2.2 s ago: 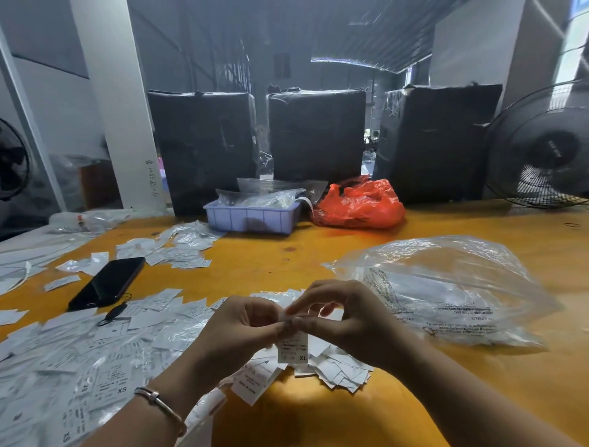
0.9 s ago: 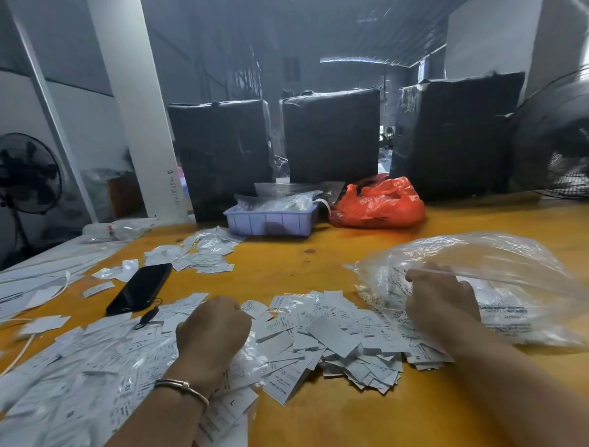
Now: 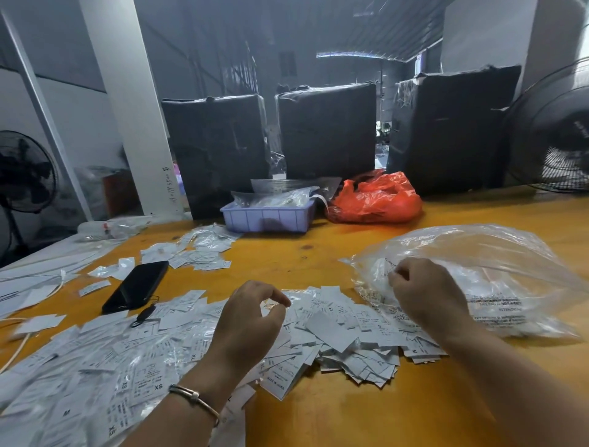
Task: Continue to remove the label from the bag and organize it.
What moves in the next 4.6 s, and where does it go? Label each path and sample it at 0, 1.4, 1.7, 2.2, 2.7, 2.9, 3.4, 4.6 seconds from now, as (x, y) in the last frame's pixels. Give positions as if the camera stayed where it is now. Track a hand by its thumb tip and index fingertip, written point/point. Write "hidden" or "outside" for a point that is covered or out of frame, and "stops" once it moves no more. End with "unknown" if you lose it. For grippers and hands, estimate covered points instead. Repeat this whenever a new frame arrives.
white size L label: (331, 330) (324, 330) (341, 289) (347, 275) (345, 284) (348, 270) (333, 268) (342, 295)
small clear plastic sleeve: (388, 265) (286, 284) (287, 279) (291, 288) (312, 310) (312, 309) (315, 314) (313, 336)
left hand: (281, 301)/(292, 301) (303, 295)/(302, 299) (296, 299)/(296, 296) (310, 306)/(301, 303) (319, 315)/(306, 315) (323, 321)/(305, 310) (329, 323)/(319, 318) (329, 326)/(323, 329)
right hand: (391, 269)/(390, 287) (335, 324)/(337, 330) (353, 294)/(352, 294) (351, 283)/(351, 278) (346, 283)/(343, 262) (349, 267)/(366, 203) (326, 288)/(331, 249) (339, 307)/(326, 290)

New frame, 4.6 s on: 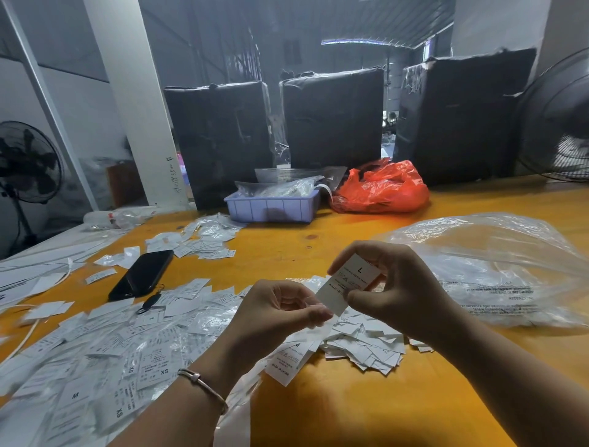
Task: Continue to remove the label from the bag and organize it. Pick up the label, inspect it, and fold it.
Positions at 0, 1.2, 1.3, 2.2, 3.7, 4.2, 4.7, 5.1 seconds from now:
white size L label: (348, 283) (338, 298) (341, 290) (344, 269) (340, 291) (323, 313) (283, 305) hidden
small clear plastic sleeve: (318, 323) (320, 310) (320, 306) (323, 307) (325, 322) (321, 318) (283, 306) hidden
left hand: (334, 313)/(328, 317) (325, 298)/(326, 303) (323, 298)/(322, 302) (327, 305)/(324, 303) (331, 311)/(330, 313) (326, 303)/(326, 304) (284, 280)/(292, 277) (234, 301)/(249, 306)
right hand: (344, 294)/(332, 277) (332, 290)/(333, 295) (339, 278)/(332, 281) (341, 269)/(338, 269) (336, 293)/(335, 285) (335, 283)/(329, 281) (375, 270)/(373, 278) (432, 278)/(436, 285)

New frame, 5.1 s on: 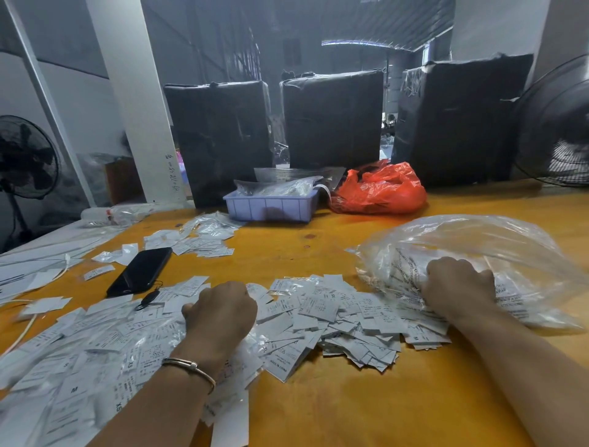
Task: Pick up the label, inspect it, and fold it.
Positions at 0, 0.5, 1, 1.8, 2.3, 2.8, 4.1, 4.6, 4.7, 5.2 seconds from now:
white size XL label: hidden hidden hidden hidden (332, 315) (337, 311) (327, 261) (335, 250) (347, 247) (350, 248)
small clear plastic sleeve: hidden hidden (321, 299) (287, 277) (290, 277) (305, 290) (315, 315) stops
left hand: (233, 298)/(248, 303) (267, 288)/(277, 289) (327, 312)/(324, 274) (291, 278)/(290, 279) (295, 280)/(296, 279) (314, 289)/(303, 291) (329, 307)/(323, 304) (328, 303)/(325, 305) (325, 298)/(324, 301) (326, 305)/(321, 301)
right hand: (428, 278)/(433, 285) (423, 252)/(424, 262) (328, 291)/(322, 298) (324, 307)/(321, 311) (322, 322)/(319, 294) (338, 332)/(330, 300) (341, 259)/(337, 261) (346, 248)/(344, 255) (353, 247)/(356, 257) (351, 250)/(369, 187)

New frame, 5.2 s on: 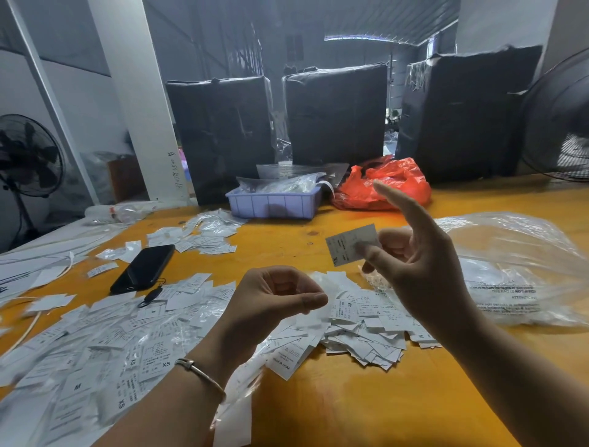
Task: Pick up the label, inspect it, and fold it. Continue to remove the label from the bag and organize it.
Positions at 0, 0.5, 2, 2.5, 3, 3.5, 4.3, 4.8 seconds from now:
white size XL label: (353, 244) (344, 258) (348, 288) (345, 296) (339, 298) (334, 302) (314, 282) (317, 286)
small clear plastic sleeve: (317, 310) (316, 312) (325, 315) (323, 322) (326, 320) (328, 316) (313, 289) (317, 290)
left hand: (329, 303)/(324, 298) (331, 303)/(324, 299) (334, 306)/(335, 307) (335, 311)/(334, 315) (334, 325)/(336, 299) (333, 318)/(332, 289) (315, 288)/(316, 267) (326, 298)/(320, 266)
right hand: (355, 247)/(374, 182) (342, 257)/(344, 215) (354, 280)/(353, 286) (350, 286)/(353, 291) (346, 294)/(338, 288) (337, 302)/(339, 288) (323, 306)/(330, 266) (337, 294)/(332, 266)

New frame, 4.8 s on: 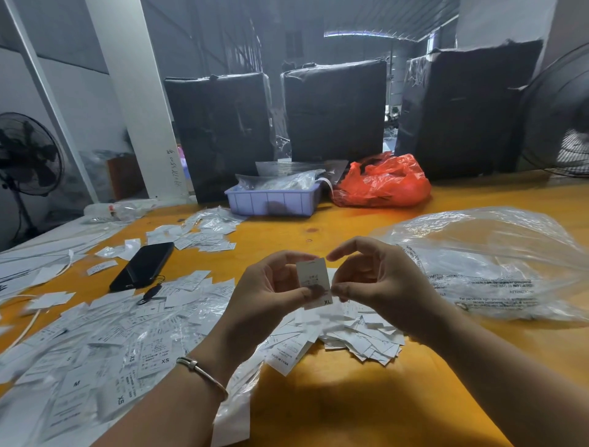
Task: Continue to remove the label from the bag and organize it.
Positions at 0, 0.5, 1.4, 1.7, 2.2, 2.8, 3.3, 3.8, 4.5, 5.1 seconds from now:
white size XL label: (315, 282) (320, 280) (329, 295) (330, 295) (335, 305) hidden hidden hidden hidden hidden
white size XL label: hidden hidden hidden hidden hidden (336, 306) (336, 306) (336, 306) (335, 299) (333, 293)
small clear plastic sleeve: (315, 286) (320, 284) (329, 296) (330, 295) (334, 302) hidden hidden hidden hidden hidden
small clear plastic sleeve: hidden hidden hidden hidden hidden hidden hidden hidden (323, 297) (308, 293)
left hand: (324, 293)/(318, 262) (324, 293)/(317, 262) (325, 298)/(323, 269) (326, 298)/(323, 268) (327, 293)/(322, 264) (248, 281)/(255, 286) (231, 293)/(251, 291) (281, 284)/(292, 283) (316, 294)/(319, 289) (315, 294)/(309, 282)
right hand: (335, 290)/(330, 262) (341, 280)/(316, 241) (340, 282)/(321, 254) (344, 280)/(324, 262) (344, 280)/(328, 271) (403, 272)/(397, 274) (438, 272)/(438, 277) (440, 244)/(431, 249) (331, 285)/(337, 270) (339, 298)/(347, 294)

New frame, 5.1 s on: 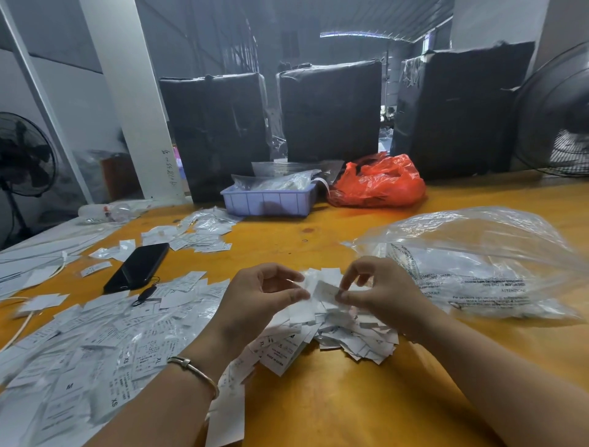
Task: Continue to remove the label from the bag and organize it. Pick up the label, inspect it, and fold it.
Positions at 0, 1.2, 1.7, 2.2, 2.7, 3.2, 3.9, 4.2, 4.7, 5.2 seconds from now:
white size XL label: (329, 293) (340, 263) (339, 278) (327, 285) (315, 302) (306, 316) hidden hidden hidden hidden
small clear plastic sleeve: (303, 293) (316, 308) (315, 315) (315, 313) (309, 314) (307, 315) hidden hidden hidden hidden
small clear plastic sleeve: hidden hidden hidden hidden hidden hidden hidden hidden (336, 285) (311, 292)
left hand: (310, 294)/(304, 282) (323, 303)/(314, 293) (320, 302)/(315, 295) (316, 301)/(315, 295) (316, 299)/(314, 295) (310, 297)/(311, 290) (244, 286)/(255, 283) (279, 289)/(290, 286) (320, 296)/(319, 277) (307, 297)/(308, 284)
right hand: (334, 298)/(342, 293) (333, 270)/(337, 263) (344, 272)/(336, 277) (338, 270)/(331, 261) (335, 281)/(322, 281) (318, 298)/(307, 293) (429, 267)/(430, 265) (437, 268)/(432, 267) (350, 265)/(350, 272) (338, 276)/(347, 272)

